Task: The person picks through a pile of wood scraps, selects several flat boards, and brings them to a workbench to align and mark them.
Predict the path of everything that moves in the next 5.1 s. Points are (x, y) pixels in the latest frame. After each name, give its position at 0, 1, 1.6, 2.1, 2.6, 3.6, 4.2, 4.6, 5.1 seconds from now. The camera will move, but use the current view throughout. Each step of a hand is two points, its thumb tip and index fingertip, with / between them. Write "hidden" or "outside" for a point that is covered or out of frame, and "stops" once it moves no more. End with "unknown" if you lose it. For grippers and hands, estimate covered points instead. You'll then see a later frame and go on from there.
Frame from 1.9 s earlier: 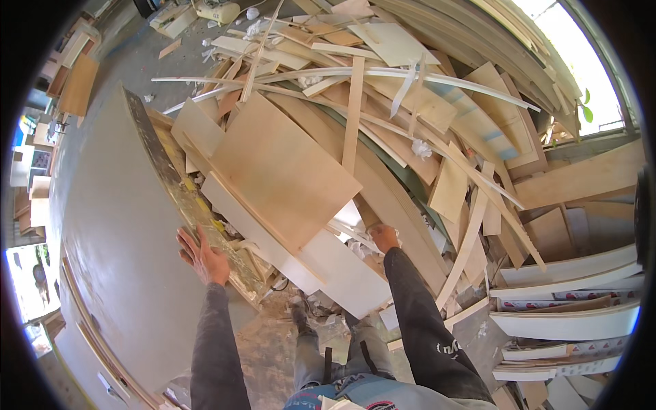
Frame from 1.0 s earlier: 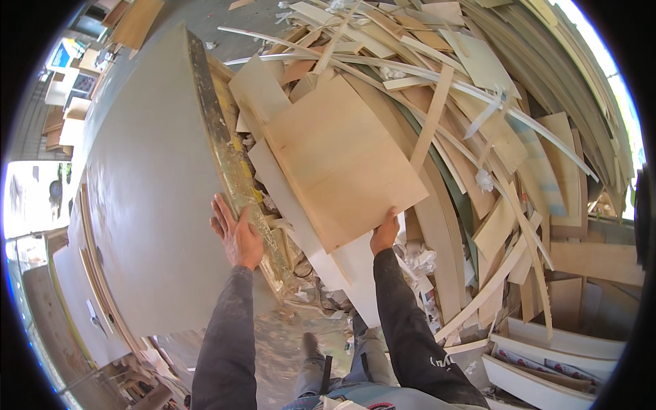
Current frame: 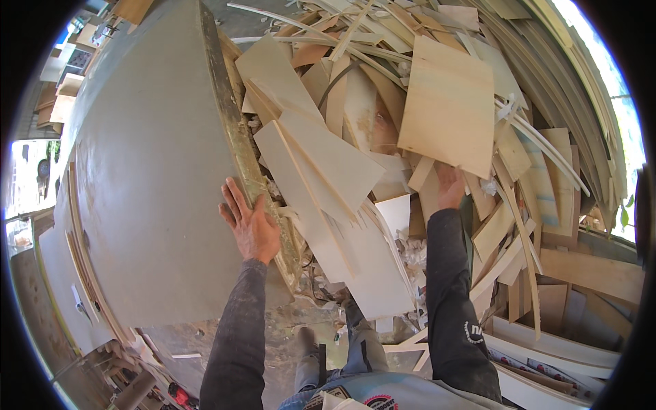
bunch of white scrap panels: (330, 205) (313, 209) (306, 201) (300, 186) (298, 186) (361, 272) stops
rectangular plywood board: hidden hidden hidden (308, 165) (311, 174) (470, 268) (263, 375) (181, 344) (172, 318)
left hand: (261, 215)/(261, 196) (258, 212)/(253, 178) (254, 213)/(249, 180) (259, 214)/(253, 180) (261, 211)/(257, 181) (273, 210)/(251, 185) outside/(249, 400) (200, 396)/(194, 380) (182, 362)/(179, 355)
right hand: (460, 167)/(452, 162) (325, 280)/(331, 259) (331, 225)/(345, 226) (332, 208)/(339, 217) (332, 209)/(338, 211) (427, 338)/(422, 321) (304, 376)/(291, 364) (240, 357)/(243, 342) (229, 325)/(229, 317)

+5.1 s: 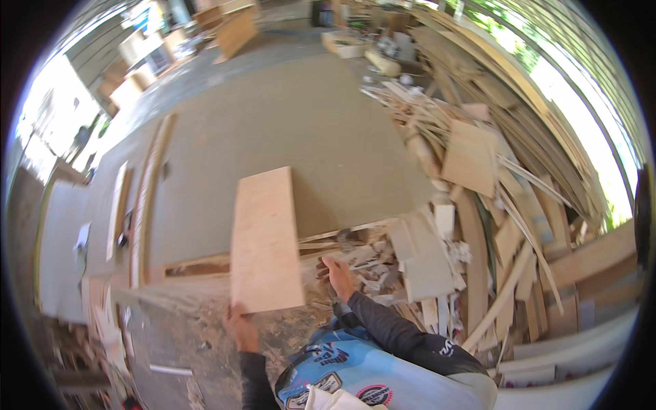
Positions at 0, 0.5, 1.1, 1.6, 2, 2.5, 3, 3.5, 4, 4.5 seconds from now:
rectangular plywood board: (265, 243) (244, 231) (231, 216) (245, 213) (228, 239) (170, 255) (173, 258) (171, 261) (175, 248) (174, 234)
left hand: (238, 303)/(238, 295) (195, 291)/(197, 286) (182, 270)/(175, 269) (198, 283)/(193, 279) (175, 299)/(172, 294) (156, 331)/(152, 327) (138, 322)/(134, 319) (156, 318)/(155, 315) (166, 309)/(164, 309) (167, 291)/(167, 295)
right hand: (333, 257)/(327, 257) (392, 214)/(389, 218) (372, 222)/(366, 232) (324, 240)/(319, 248) (258, 231)/(242, 238) (190, 230)/(171, 231) (196, 250)/(192, 261) (190, 254)/(189, 253) (189, 255)/(191, 242) (186, 243)/(192, 228)

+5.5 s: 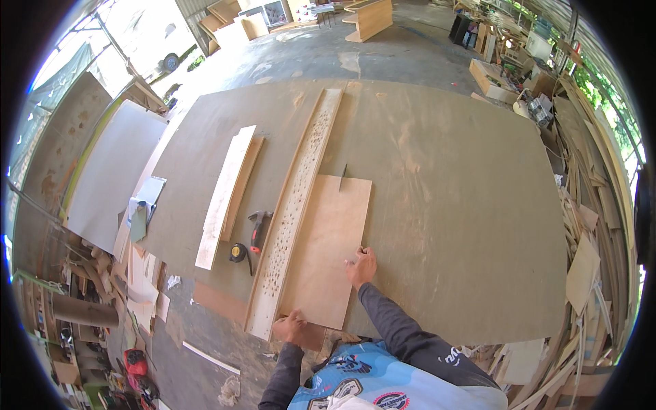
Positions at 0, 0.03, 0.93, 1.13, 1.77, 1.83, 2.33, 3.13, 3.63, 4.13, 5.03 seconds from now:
rectangular plywood board: (326, 249) (326, 248) (331, 216) (335, 215) (336, 203) (338, 201) (342, 183) (348, 158) (351, 149) (383, 133) (383, 129)
narrow cut plywood strip: hidden hidden hidden hidden hidden hidden hidden hidden hidden (341, 132) (325, 116)
left hand: (295, 310)/(293, 317) (296, 309)/(293, 315) (301, 278)/(292, 275) (299, 284)/(299, 259) (297, 269)/(300, 243) (298, 266)/(301, 240) (303, 244)/(306, 220) (310, 212)/(313, 189) (314, 202)/(316, 180) (319, 178)/(321, 159) (315, 130)/(310, 135)
right hand: (347, 262)/(358, 252) (348, 260)/(358, 250) (342, 276)/(353, 252) (340, 289)/(353, 265) (342, 275)/(353, 253) (343, 272)/(354, 249) (348, 249)/(358, 228) (354, 216)/(364, 196) (357, 204)/(367, 185) (389, 180)/(398, 168) (378, 178)/(402, 166)

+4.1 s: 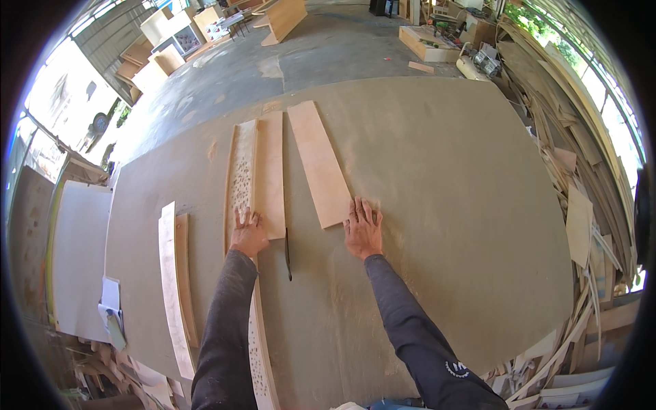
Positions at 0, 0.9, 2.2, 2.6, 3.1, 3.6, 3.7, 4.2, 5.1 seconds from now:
rectangular plywood board: (320, 164) (319, 160) (338, 357) (309, 391) (299, 385) (291, 359) (289, 354) (288, 334) (282, 310)
narrow cut plywood strip: (271, 174) (244, 165) (169, 274) stops
left hand: (264, 242)/(258, 216) (237, 190)/(234, 196) outside/(302, 409) outside outside outside (314, 407)/(297, 401) (313, 377)/(300, 365) (306, 347)/(295, 333)
right hand: (344, 223)/(352, 202) (330, 226)/(355, 199) (352, 378)/(346, 380) (324, 372)/(324, 374) (308, 376)/(314, 373) (303, 338)/(307, 336) (302, 332)/(306, 330) (301, 314)/(305, 315) (319, 388)/(316, 373)

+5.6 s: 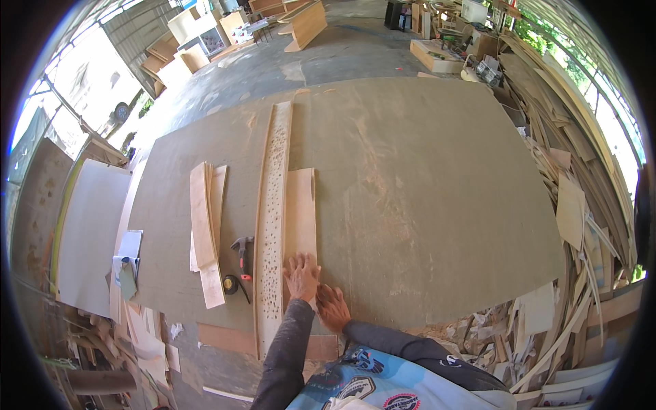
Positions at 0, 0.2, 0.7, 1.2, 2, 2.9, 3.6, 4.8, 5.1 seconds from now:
rectangular plywood board: (301, 234) (301, 232) (303, 218) (301, 203) (301, 182) hidden (301, 136) (296, 114) (298, 128)
left hand: (315, 269)/(305, 254) (305, 288)/(299, 258) (297, 292)/(298, 250) (294, 275)/(295, 233) (294, 248)/(295, 208) unknown
right hand: (317, 310)/(318, 295) (314, 307)/(317, 293) (314, 289)/(318, 277) (356, 248)/(362, 233) (376, 233)/(381, 219) (373, 216)/(381, 204) (372, 219)/(380, 206) stops

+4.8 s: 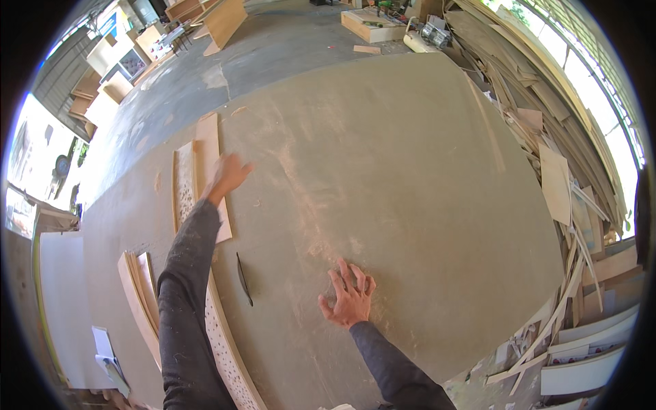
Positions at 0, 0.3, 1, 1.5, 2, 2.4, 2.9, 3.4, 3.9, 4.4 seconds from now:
rectangular plywood board: (210, 164) (225, 169) (126, 262) (142, 324) (142, 324) (142, 324) (142, 324) hidden hidden hidden
long pale wood strip: (187, 384) (187, 384) (187, 384) (187, 384) (187, 384) (170, 380) (163, 376) hidden hidden hidden
left hand: (271, 161)/(258, 156) (240, 190)/(228, 186) (131, 297)/(129, 291) (199, 403)/(191, 400) outside/(223, 405) (176, 381)/(176, 374) outside/(226, 407) outside (367, 376)/(349, 372) (436, 376)/(430, 369)
right hand: (330, 295)/(340, 273) (335, 296)/(345, 273) (339, 288)/(348, 264) (343, 277)/(352, 254) (366, 324)/(366, 310) (451, 346)/(453, 341) (503, 316)/(505, 311) (506, 328)/(498, 329) (475, 395)/(474, 397) (509, 374)/(507, 373)

